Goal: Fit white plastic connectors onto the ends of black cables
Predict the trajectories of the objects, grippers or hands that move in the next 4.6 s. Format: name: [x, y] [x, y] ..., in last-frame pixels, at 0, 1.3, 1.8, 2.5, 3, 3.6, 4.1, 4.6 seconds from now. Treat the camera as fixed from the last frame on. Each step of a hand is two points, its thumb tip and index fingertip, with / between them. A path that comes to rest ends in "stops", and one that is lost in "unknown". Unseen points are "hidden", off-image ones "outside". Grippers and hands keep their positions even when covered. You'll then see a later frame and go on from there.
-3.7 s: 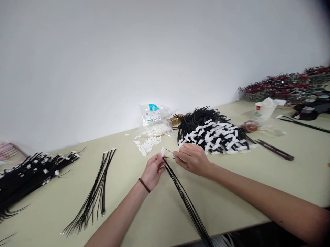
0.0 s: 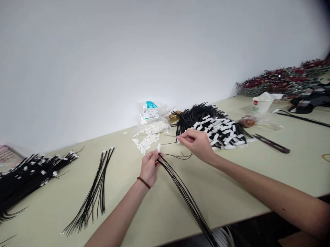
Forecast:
white plastic connector: [159, 148] [158, 146] [158, 147] [166, 150] [168, 151] [163, 149] stops
left hand: [160, 149]/[162, 154] [160, 149]/[161, 153] [160, 149]/[161, 153] [167, 152]/[168, 158] [169, 154]/[170, 160] [165, 151]/[166, 155] stops
right hand: [180, 137]/[182, 141] [175, 147]/[177, 151] [176, 147]/[177, 151] [175, 148]/[176, 150] [175, 150]/[169, 150] [173, 153]/[170, 152] [170, 159]/[168, 160] [171, 159]/[169, 161]

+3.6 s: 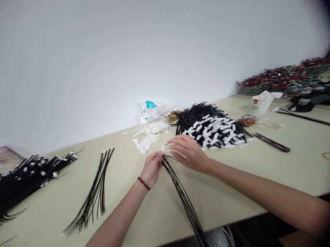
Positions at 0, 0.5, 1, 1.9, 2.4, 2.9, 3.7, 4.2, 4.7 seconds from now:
bundle of black cables: [179, 187] [181, 187] [182, 189] [182, 187] [181, 180] [182, 183] [181, 184] stops
right hand: [172, 153]/[170, 152] [170, 159]/[168, 160] [170, 159]/[168, 161] [169, 158]/[164, 159] [179, 136]/[175, 138] [203, 112]/[199, 112] [176, 146]/[178, 150] stops

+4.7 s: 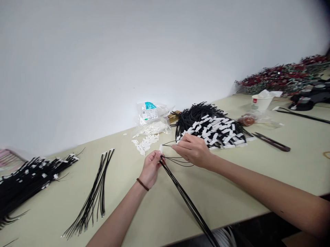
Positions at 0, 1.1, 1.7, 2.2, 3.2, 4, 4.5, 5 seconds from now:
white plastic connector: [161, 149] [168, 154] [162, 150] [163, 149] [160, 148] [160, 149] [162, 150] [167, 152]
left hand: [162, 151]/[163, 157] [169, 156]/[168, 162] [163, 152]/[164, 157] [163, 152]/[165, 156] [162, 152]/[163, 155] [162, 152]/[162, 156] [163, 152]/[165, 157] [169, 155]/[168, 161]
right hand: [177, 147]/[176, 151] [173, 152]/[169, 153] [169, 159]/[165, 159] [169, 160]/[165, 161] [176, 142]/[176, 147] [175, 147]/[177, 152] [174, 146]/[176, 148] [173, 150]/[170, 153]

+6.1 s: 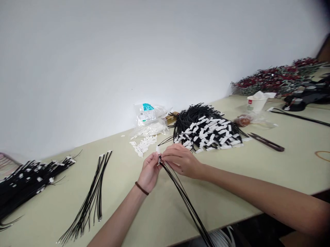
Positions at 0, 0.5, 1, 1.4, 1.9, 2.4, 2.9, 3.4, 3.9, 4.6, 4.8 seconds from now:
white plastic connector: [157, 149] [157, 149] [157, 149] [157, 149] [159, 151] [163, 154] [161, 151] [159, 151] stops
left hand: [159, 153]/[160, 157] [159, 153]/[160, 156] [158, 153]/[159, 156] [158, 153]/[159, 157] [160, 154]/[162, 159] [165, 157]/[165, 163] [162, 155]/[163, 159] [161, 153]/[162, 159] [160, 154]/[161, 158] stops
right hand: [167, 161]/[162, 162] [202, 110]/[199, 115] [173, 146]/[173, 148] [174, 146]/[174, 149] [173, 149]/[174, 150] [172, 155]/[174, 159] [172, 152]/[168, 152] [166, 158]/[162, 163] [189, 120]/[186, 116] [172, 147]/[173, 150] [172, 147]/[174, 151]

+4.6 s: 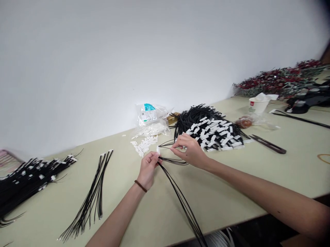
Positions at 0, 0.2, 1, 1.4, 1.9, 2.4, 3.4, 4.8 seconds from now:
white plastic connector: [158, 150] [158, 150] [165, 155] [161, 152] stops
left hand: [160, 153]/[161, 157] [160, 153]/[161, 158] [167, 158]/[166, 164] [163, 155]/[163, 160] [160, 154]/[162, 157] [162, 155]/[162, 158] stops
right hand: [173, 148]/[174, 151] [173, 148]/[174, 151] [171, 156]/[175, 160] [170, 155]/[167, 154] [165, 165]/[162, 166] stops

